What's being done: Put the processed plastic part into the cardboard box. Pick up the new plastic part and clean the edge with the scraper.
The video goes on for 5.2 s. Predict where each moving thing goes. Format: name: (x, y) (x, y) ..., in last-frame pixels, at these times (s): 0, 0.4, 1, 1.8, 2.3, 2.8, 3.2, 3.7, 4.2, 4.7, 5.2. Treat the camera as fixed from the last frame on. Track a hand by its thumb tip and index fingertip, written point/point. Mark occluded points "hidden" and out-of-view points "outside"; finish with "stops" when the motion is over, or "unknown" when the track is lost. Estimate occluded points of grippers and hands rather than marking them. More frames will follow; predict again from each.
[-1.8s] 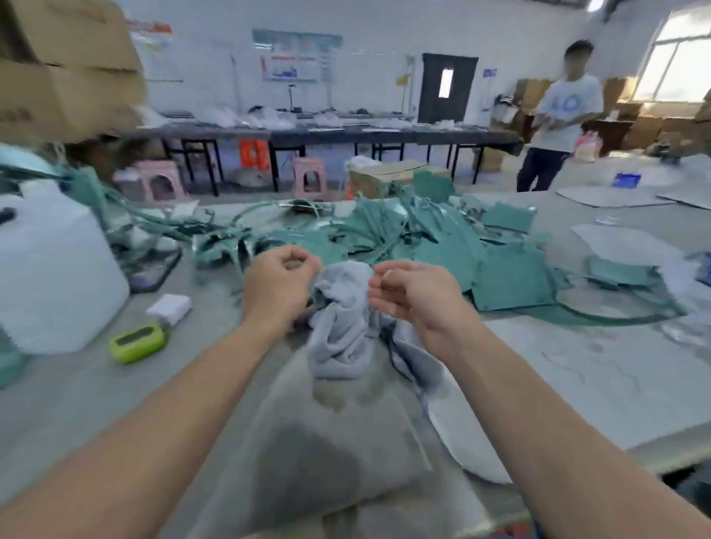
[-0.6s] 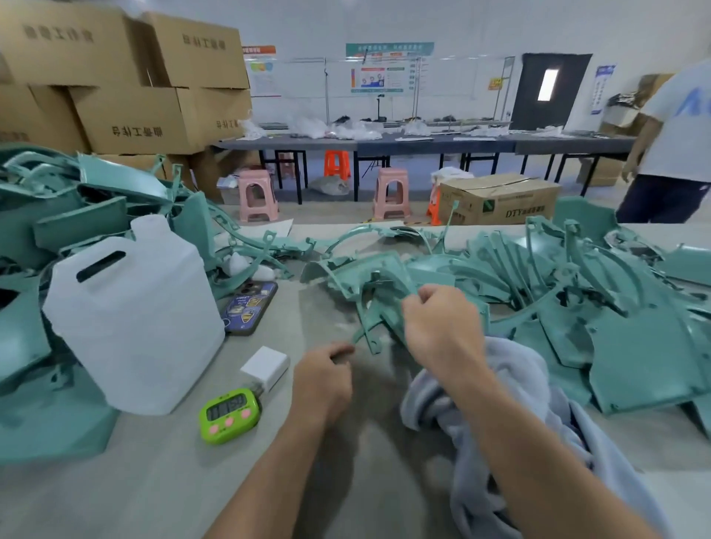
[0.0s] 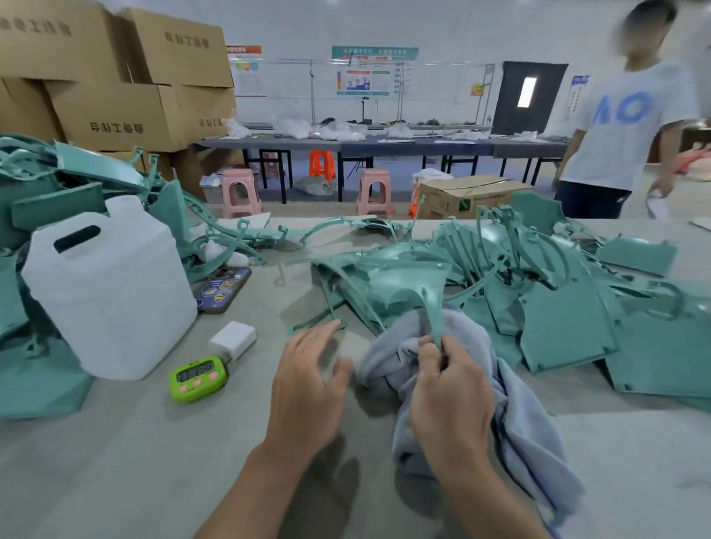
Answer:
green plastic part with long curved arm: (409, 283) (371, 268) (301, 310) (316, 331) (338, 340) (347, 342) (349, 342) (348, 341) (348, 339) (349, 339) (329, 331)
grey-blue cloth: (483, 383) (483, 383) (430, 367) (497, 326) stops
yellow-handled scraper: hidden hidden hidden (420, 375) (424, 380) (417, 330) (411, 357) (381, 381) (419, 325) (398, 330) (370, 370)
left hand: (344, 356)/(339, 316) (350, 323)/(328, 294) (294, 318)/(294, 318) (305, 330)/(306, 334) (326, 340)/(327, 339) (335, 344)/(337, 344) (335, 344)/(337, 344) (335, 344)/(335, 344) (337, 344)/(338, 344) (335, 344)/(336, 343) (317, 339)/(320, 342)
right hand: (433, 341)/(421, 354) (402, 350)/(406, 366) (404, 379)/(445, 309) (421, 361)/(449, 400) (438, 382)/(451, 398) (425, 348)/(421, 358) (413, 351)/(404, 351) (392, 378)/(388, 382) (417, 353)/(411, 348) (413, 354)/(397, 352) (391, 382)/(373, 374)

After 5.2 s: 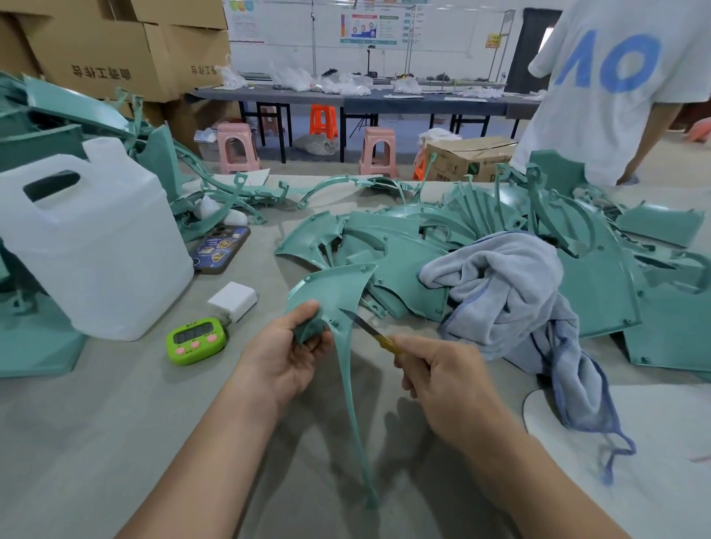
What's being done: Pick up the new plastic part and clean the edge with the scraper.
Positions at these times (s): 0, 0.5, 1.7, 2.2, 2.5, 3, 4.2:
green plastic part with long curved arm: (336, 296) (339, 297) (334, 297) (332, 295) (329, 288) (309, 287) (243, 315)
yellow-handled scraper: (380, 338) (400, 338) (397, 444) (391, 439) (422, 330) (413, 271) (491, 303)
left hand: (323, 304)/(325, 307) (327, 308)/(327, 311) (323, 303)/(324, 308) (319, 300)/(321, 306) (316, 294)/(320, 298) (283, 287)/(288, 278) (191, 290)/(188, 307)
right hand: (402, 351)/(382, 342) (424, 352)/(398, 357) (437, 435)/(403, 426) (428, 434)/(395, 427) (426, 364)/(407, 363) (416, 288)/(408, 309) (504, 309)/(496, 321)

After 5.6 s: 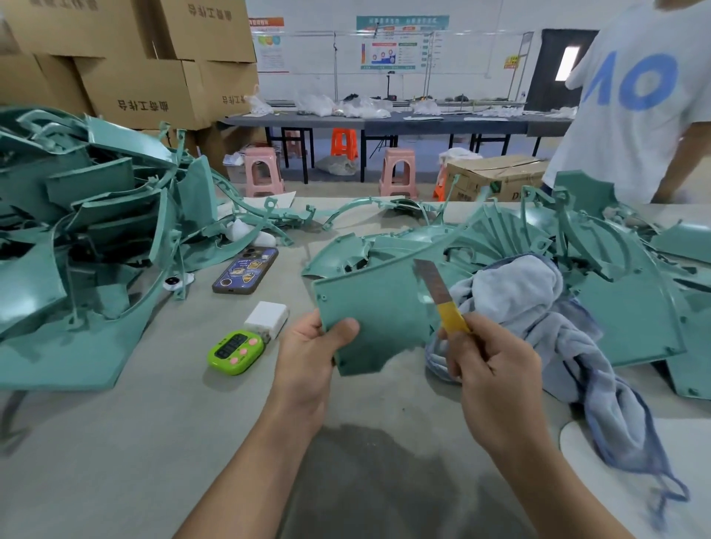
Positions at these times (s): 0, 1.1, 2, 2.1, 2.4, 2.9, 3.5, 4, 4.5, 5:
green plastic part with long curved arm: (375, 311) (346, 339) (325, 343) (325, 345) (333, 338) (367, 343) (372, 361) (375, 350) (364, 342) (340, 350)
yellow-handled scraper: (446, 308) (481, 307) (479, 310) (423, 329) (487, 310) (441, 328) (416, 340) (439, 319) (484, 302) (414, 352)
left hand: (362, 325)/(363, 301) (310, 358)/(332, 328) (288, 354)/(286, 342) (289, 355)/(291, 342) (302, 337)/(307, 328) (329, 337)/(345, 327) (359, 343)/(381, 359) (360, 349)/(370, 375) (349, 340)/(362, 358) (278, 298)/(283, 337)
right hand: (456, 333)/(443, 348) (486, 319)/(482, 343) (486, 316)/(488, 352) (432, 346)/(434, 368) (484, 334)/(472, 347) (421, 352)/(416, 356) (425, 351)/(408, 348) (450, 336)/(433, 336) (487, 324)/(476, 337) (425, 374)/(413, 385)

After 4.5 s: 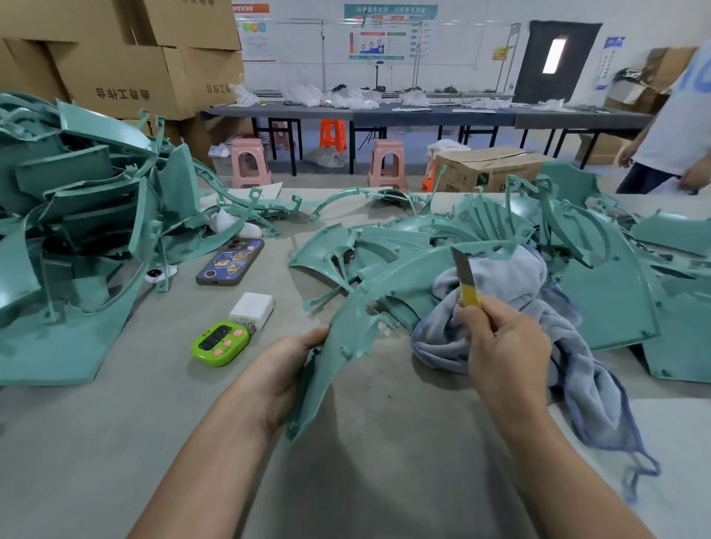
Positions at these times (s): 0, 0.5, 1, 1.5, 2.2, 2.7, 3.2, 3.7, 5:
green plastic part with long curved arm: (350, 331) (325, 338) (318, 357) (318, 356) (339, 346) (349, 308) (352, 311) (361, 314) (325, 343)
yellow-handled scraper: (468, 289) (399, 340) (397, 386) (395, 365) (403, 324) (464, 294) (424, 321) (436, 309) (399, 354)
left hand: (334, 329)/(347, 347) (260, 287)/(266, 327) (263, 280)/(246, 330) (270, 281)/(258, 332) (275, 299)/(291, 325) (332, 303)/(328, 301) (331, 307)/(318, 311) (346, 312)/(324, 320) (300, 313)/(315, 314)
right hand: (471, 310)/(460, 324) (410, 360)/(397, 372) (415, 399)/(417, 409) (410, 381)/(408, 393) (393, 358)/(386, 361) (452, 320)/(444, 327) (433, 345)/(432, 358) (443, 338)/(441, 352) (407, 354)/(390, 342)

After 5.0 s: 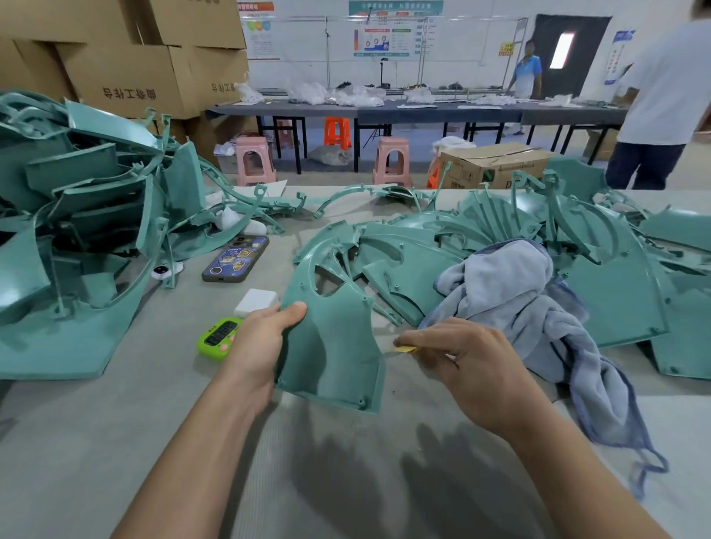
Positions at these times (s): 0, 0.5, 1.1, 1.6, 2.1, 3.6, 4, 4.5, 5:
green plastic part with long curved arm: (330, 339) (315, 326) (317, 323) (321, 322) (314, 317) (401, 353) (366, 364) (365, 340) (366, 322)
yellow-handled scraper: (403, 349) (407, 359) (405, 336) (404, 343) (404, 371) (458, 296) (473, 286) (421, 312) (423, 307)
left hand: (305, 308)/(320, 309) (281, 300)/(295, 296) (283, 300)/(295, 297) (285, 301)/(300, 300) (275, 301)/(285, 300) (377, 329)/(360, 269) (366, 323)/(359, 304) (356, 315)/(348, 295) (350, 315)/(346, 303)
right hand: (412, 350)/(395, 338) (414, 357)/(394, 341) (412, 343)/(398, 324) (410, 351)/(393, 343) (412, 368)/(393, 365) (442, 333)/(429, 329) (458, 315)/(446, 317) (419, 342)/(410, 350) (425, 341)/(423, 350)

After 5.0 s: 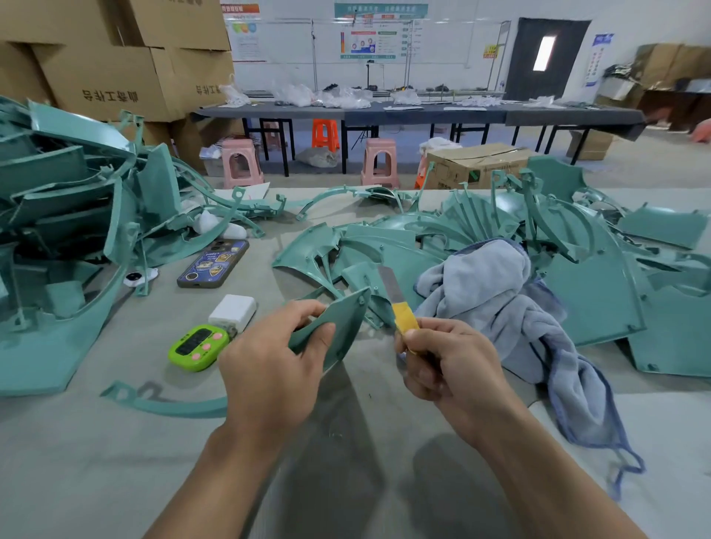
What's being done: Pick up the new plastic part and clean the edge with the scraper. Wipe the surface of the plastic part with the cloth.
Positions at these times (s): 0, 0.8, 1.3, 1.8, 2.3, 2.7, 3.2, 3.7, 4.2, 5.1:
green plastic part with long curved arm: (339, 328) (322, 330) (323, 329) (383, 319) (396, 320) (404, 325) (341, 304) (329, 302) (323, 330) (331, 313)
grey-blue cloth: (498, 306) (498, 306) (498, 306) (498, 306) (498, 306) (498, 306) (484, 301) (462, 298) (455, 335) (421, 371)
yellow-handled scraper: (401, 310) (367, 352) (366, 340) (420, 327) (424, 330) (427, 332) (432, 335) (432, 335) (432, 335) hidden
left hand: (323, 321)/(319, 308) (309, 313)/(300, 306) (310, 313)/(298, 305) (358, 324)/(355, 316) (386, 359)/(380, 316) (355, 357)/(353, 357) (299, 325)/(313, 320) (302, 325)/(316, 303) (308, 314)/(338, 312) (295, 314)/(322, 331)
right hand: (402, 345)/(398, 355) (361, 379)/(360, 381) (361, 378)/(360, 383) (432, 331)/(438, 363) (434, 326)/(417, 321) (446, 311)/(445, 301) (460, 302)/(504, 259) (426, 293)/(430, 284) (369, 285)/(375, 284) (301, 403)/(289, 407)

